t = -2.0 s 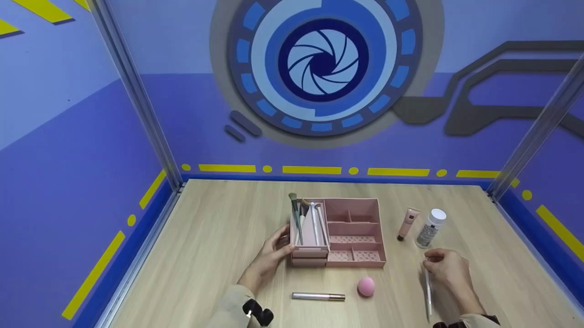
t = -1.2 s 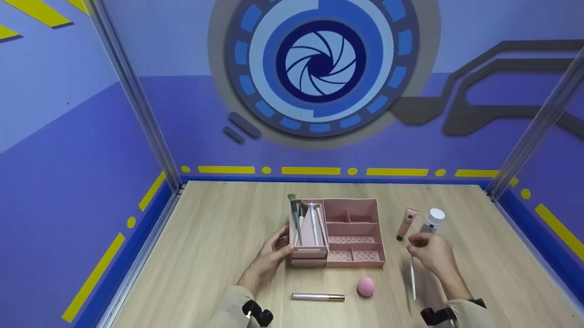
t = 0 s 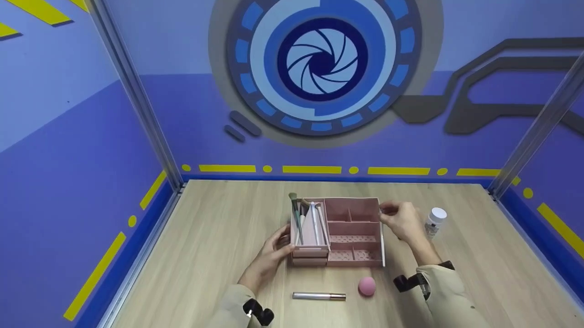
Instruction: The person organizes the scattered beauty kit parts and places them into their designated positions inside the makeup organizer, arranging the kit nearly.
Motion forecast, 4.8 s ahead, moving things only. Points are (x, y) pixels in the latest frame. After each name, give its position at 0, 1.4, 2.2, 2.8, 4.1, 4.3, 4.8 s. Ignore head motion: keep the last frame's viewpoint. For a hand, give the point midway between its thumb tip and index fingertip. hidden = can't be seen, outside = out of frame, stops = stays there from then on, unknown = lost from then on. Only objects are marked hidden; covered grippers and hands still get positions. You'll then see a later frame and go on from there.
slim white makeup brush: (381, 240) (349, 227) (327, 222) (321, 220) (309, 222) stops
right hand: (382, 214) (350, 199) (329, 193) (322, 191) (331, 194) (335, 200) (338, 216)

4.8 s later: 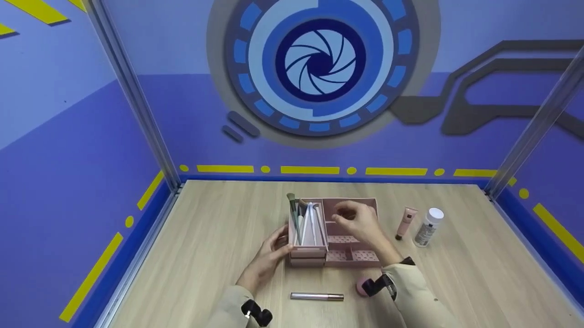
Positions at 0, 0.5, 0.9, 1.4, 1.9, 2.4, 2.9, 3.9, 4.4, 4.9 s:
right hand: (336, 216) (336, 226) (333, 235) (329, 250) (330, 255) (330, 259) (333, 260) (329, 273) (327, 279) (325, 288)

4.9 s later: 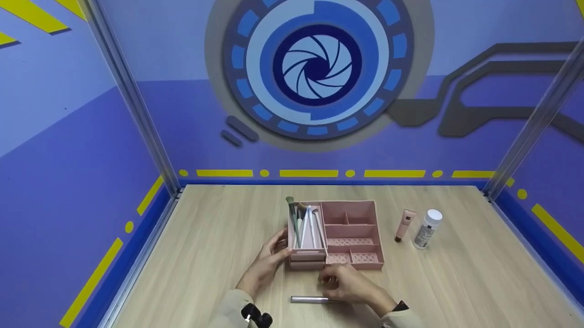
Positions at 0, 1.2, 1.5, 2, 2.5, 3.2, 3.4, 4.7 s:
silver cosmetic tube with gold end: (317, 299) (317, 299) (317, 298) (319, 294) (329, 288) (343, 276) (346, 273) (357, 258)
right hand: (325, 291) (325, 303) (324, 301) (328, 297) (338, 290) (351, 278) (353, 276) (365, 260)

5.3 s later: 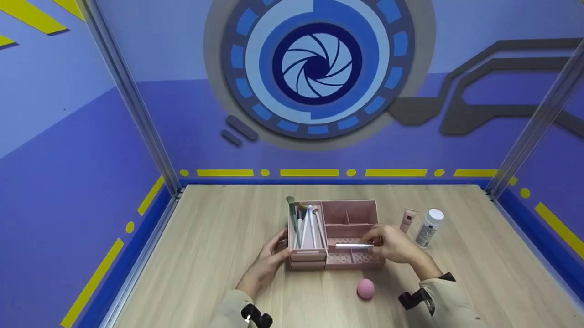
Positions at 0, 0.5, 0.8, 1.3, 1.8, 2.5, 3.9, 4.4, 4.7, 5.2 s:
silver cosmetic tube with gold end: (361, 246) (362, 237) (360, 234) (359, 229) (351, 243) (351, 243) hidden hidden hidden hidden
right hand: (368, 250) (369, 241) (368, 238) (366, 232) (364, 230) (365, 232) (367, 249) (367, 262) (368, 270) (366, 279)

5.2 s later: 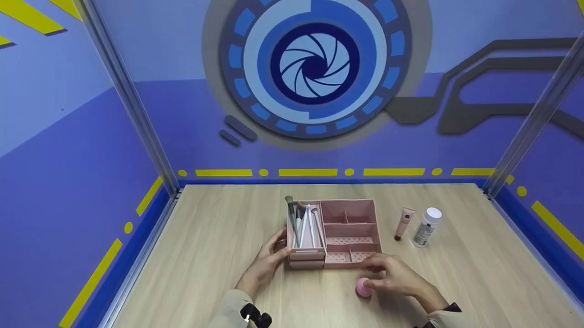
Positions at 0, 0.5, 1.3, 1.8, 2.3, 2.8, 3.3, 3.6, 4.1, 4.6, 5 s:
pink makeup sponge: (363, 287) (364, 287) (363, 287) (362, 284) (358, 277) (353, 266) (350, 260) (347, 255) (344, 251) stops
right hand: (364, 277) (364, 284) (361, 288) (361, 285) (357, 280) (352, 269) (349, 261) (347, 258) (344, 254) stops

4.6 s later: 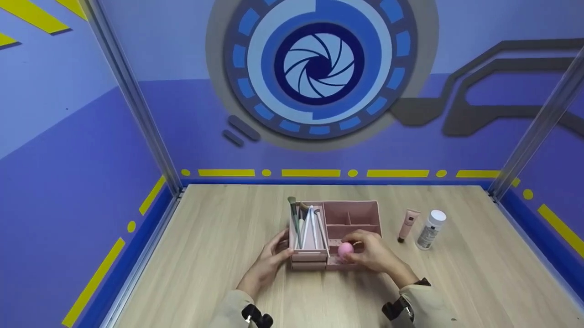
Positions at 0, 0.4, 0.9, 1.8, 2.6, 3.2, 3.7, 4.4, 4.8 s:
right hand: (346, 252) (346, 253) (346, 253) (350, 251) (367, 243) (380, 235) (394, 231) (413, 224) (423, 220)

